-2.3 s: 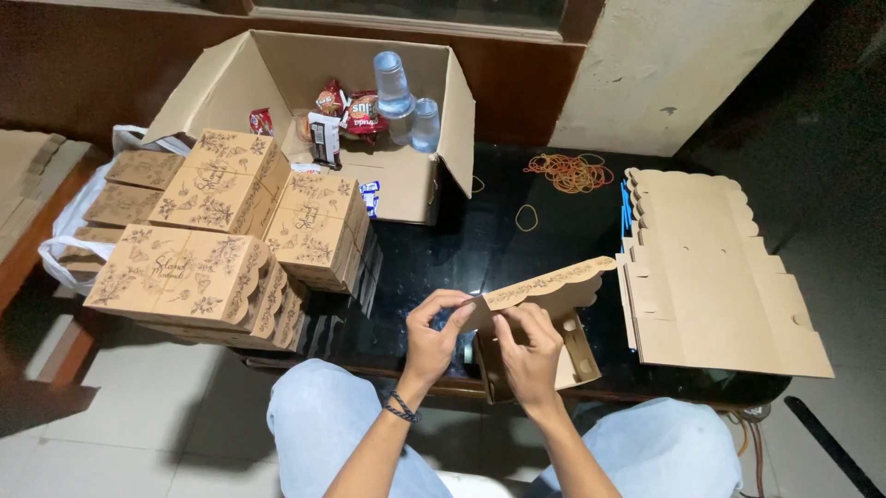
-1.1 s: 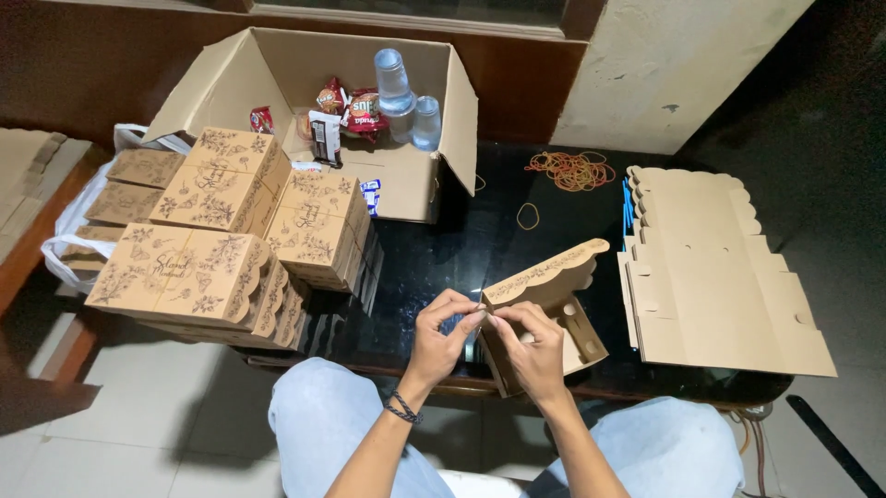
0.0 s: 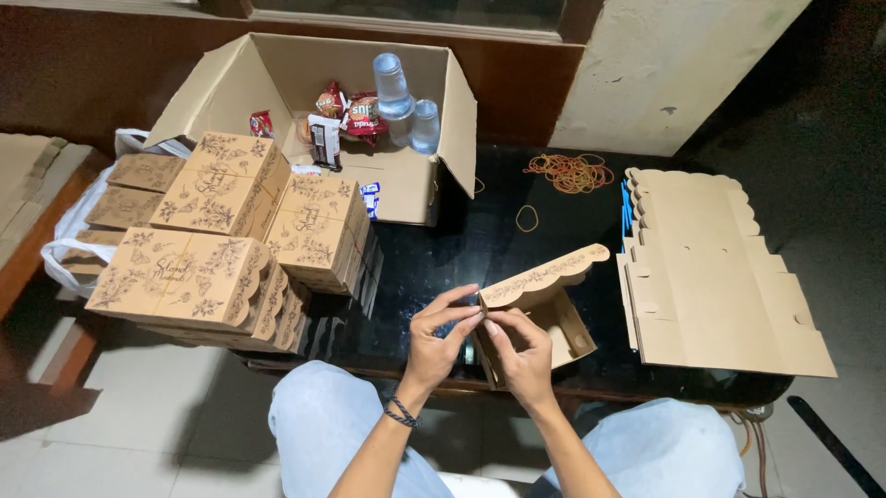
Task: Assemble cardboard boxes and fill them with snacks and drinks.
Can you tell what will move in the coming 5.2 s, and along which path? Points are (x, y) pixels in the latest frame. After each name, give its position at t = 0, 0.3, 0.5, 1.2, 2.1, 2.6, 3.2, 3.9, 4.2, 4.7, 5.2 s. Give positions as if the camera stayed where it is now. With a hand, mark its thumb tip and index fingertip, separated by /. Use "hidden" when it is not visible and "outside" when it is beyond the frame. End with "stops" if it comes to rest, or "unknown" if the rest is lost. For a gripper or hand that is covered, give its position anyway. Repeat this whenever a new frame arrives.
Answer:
kraft snack box with scalloped lid: (544, 313) (547, 314) (550, 318) (552, 316) (482, 318) (505, 334) (474, 335) (479, 330) (462, 298) (461, 296) (452, 293)
left hand: (481, 317)/(483, 308) (485, 318)/(488, 312) (486, 321)/(488, 314) (500, 329)/(490, 303) (420, 289)/(423, 281) (436, 300)/(409, 276) (523, 363)/(524, 357) (512, 348)/(510, 351) (502, 339)/(499, 340) (492, 331)/(490, 334) (498, 328)/(497, 334)
right hand: (488, 322)/(482, 313) (495, 315)/(493, 303) (495, 317)/(493, 306) (503, 315)/(500, 314) (563, 303)/(594, 298) (572, 308)/(564, 320) (529, 356)/(529, 344) (532, 334)/(536, 325) (522, 329)/(523, 322) (517, 329)/(512, 320) (510, 333)/(510, 328)

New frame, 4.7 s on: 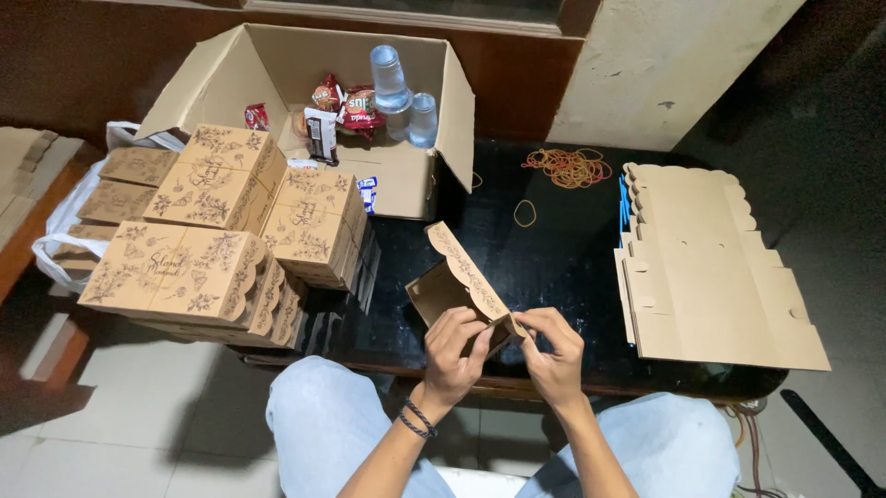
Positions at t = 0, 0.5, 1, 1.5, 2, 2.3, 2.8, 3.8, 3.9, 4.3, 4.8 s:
kraft snack box with scalloped lid: (460, 292) (450, 289) (439, 295) (436, 301) (435, 304) (436, 304) (438, 303) (459, 300) (470, 296) (496, 302) (498, 294)
left hand: (492, 327)/(489, 330) (498, 324)/(496, 331) (504, 325)/(506, 329) (499, 325)/(500, 326) (501, 325)/(504, 325) (501, 325)/(505, 326) (503, 331)/(504, 327) (511, 343)/(503, 305) (519, 349)/(522, 318) (503, 340)/(514, 329) (528, 364)/(530, 352)
right hand: (516, 325)/(511, 316) (509, 329)/(509, 324) (514, 325)/(510, 315) (510, 325)/(503, 314) (511, 323)/(505, 313) (509, 324)/(502, 314) (507, 326)/(503, 318) (529, 309)/(531, 312) (543, 305)/(547, 309) (567, 287)/(580, 282) (547, 288)/(552, 260)

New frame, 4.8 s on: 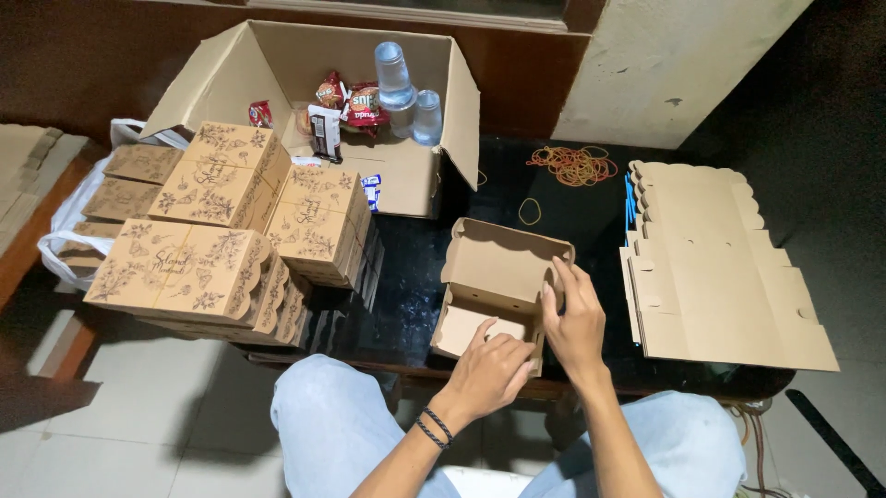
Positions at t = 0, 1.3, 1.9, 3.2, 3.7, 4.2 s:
kraft snack box with scalloped lid: (501, 293) (492, 315) (507, 300) (518, 285) stops
bun in clear plastic wrapper: (305, 120) (305, 120) (305, 120) (302, 116) (301, 114) (287, 67)
left hand: (531, 364)/(533, 352) (466, 314)/(446, 283) (412, 185)/(404, 160) (323, 155)/(301, 129) (329, 172)/(312, 140) (337, 109)/(310, 85)
right hand: (550, 288)/(556, 260) (527, 324)/(538, 293) (555, 306)/(550, 281) (549, 319)/(554, 292) (550, 317)/(554, 297) (536, 303)/(538, 280)

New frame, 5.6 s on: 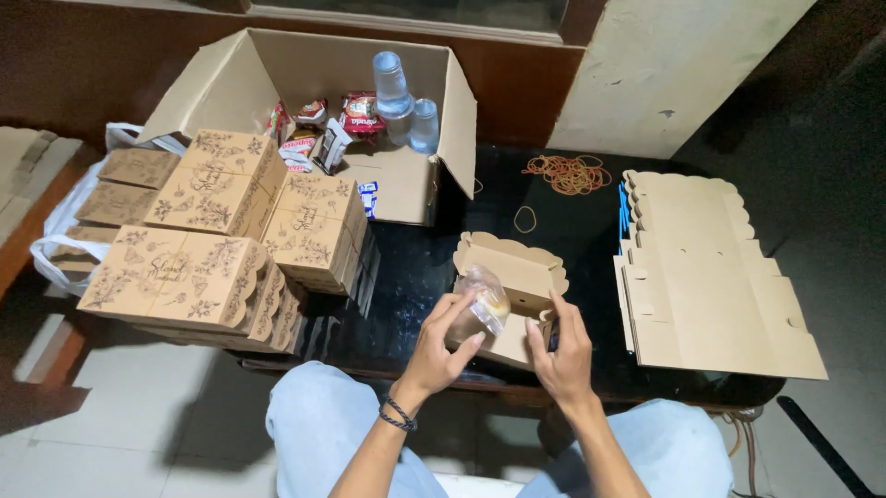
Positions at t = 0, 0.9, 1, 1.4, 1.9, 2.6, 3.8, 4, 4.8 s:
bun in clear plastic wrapper: (479, 308) (488, 325) (491, 325) (491, 322) (487, 330) stops
left hand: (482, 338)/(476, 293) (463, 327)/(451, 310) (462, 324)/(452, 310) (464, 329)/(456, 312) (460, 334)/(453, 313) (467, 343)/(455, 314) (453, 378)/(450, 301) (437, 357)/(442, 301) (404, 197)/(393, 177)
right hand: (531, 323)/(550, 288) (515, 326)/(501, 315) (518, 323)/(506, 311) (517, 325)/(514, 309) (509, 331)/(503, 305) (498, 334)/(503, 316) (500, 331)/(507, 302) (564, 311)/(578, 289) (554, 309)/(558, 280)

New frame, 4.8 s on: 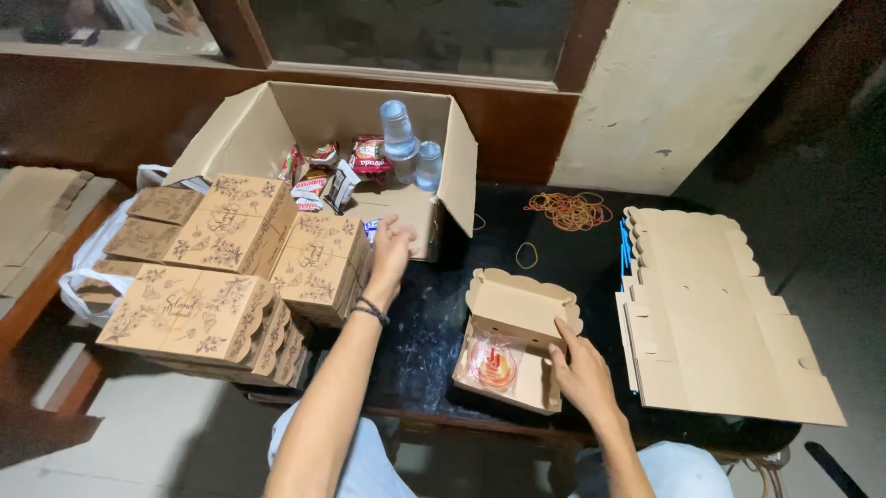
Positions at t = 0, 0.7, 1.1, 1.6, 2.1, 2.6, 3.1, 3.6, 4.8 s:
red Garuda Pilus snack packet: (370, 154) (371, 144) (366, 145) (387, 163) (527, 352) (582, 350) (505, 375) (488, 380) (483, 383)
left hand: (408, 235)/(398, 215) (369, 142)/(368, 152) (359, 139)/(361, 137) (394, 209)/(380, 180) (500, 404)/(503, 359) (478, 384)/(456, 337) (488, 429)/(460, 349) (482, 426)/(459, 356) (469, 425)/(469, 362)
right hand: (554, 347)/(558, 317) (547, 341)/(556, 313) (548, 343)/(558, 315) (550, 342)/(567, 308) (535, 365)/(521, 345) (586, 350)/(583, 338) (508, 376)/(519, 367) (490, 382)/(520, 354) (475, 412)/(485, 372)

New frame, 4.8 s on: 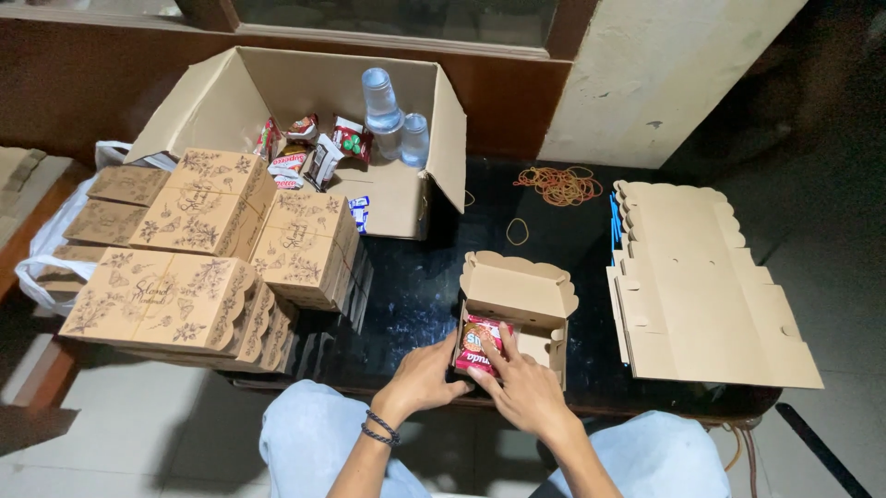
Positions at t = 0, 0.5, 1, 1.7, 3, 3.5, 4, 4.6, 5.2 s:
red Garuda Pilus snack packet: (480, 346) (478, 346) (503, 342) stops
sealed plastic water cup: (382, 100) (382, 100) (382, 100) (382, 100) (430, 163) (564, 348) (587, 339) (564, 348) (556, 349)
left hand: (469, 386)/(467, 325) (469, 386)/(469, 331) (458, 380)/(441, 331) (434, 237)/(428, 212) (435, 171)/(409, 164) (539, 398)/(542, 361) (503, 359)/(498, 327) (527, 380)/(509, 369) (549, 398)/(530, 352)
right hand: (474, 373)/(483, 335) (476, 367)/(486, 322) (591, 316)/(594, 299) (561, 317)/(562, 311) (563, 317)/(559, 307) (568, 348)/(567, 328) (577, 332)/(589, 327) (554, 347)/(587, 322) (545, 351)/(581, 325)

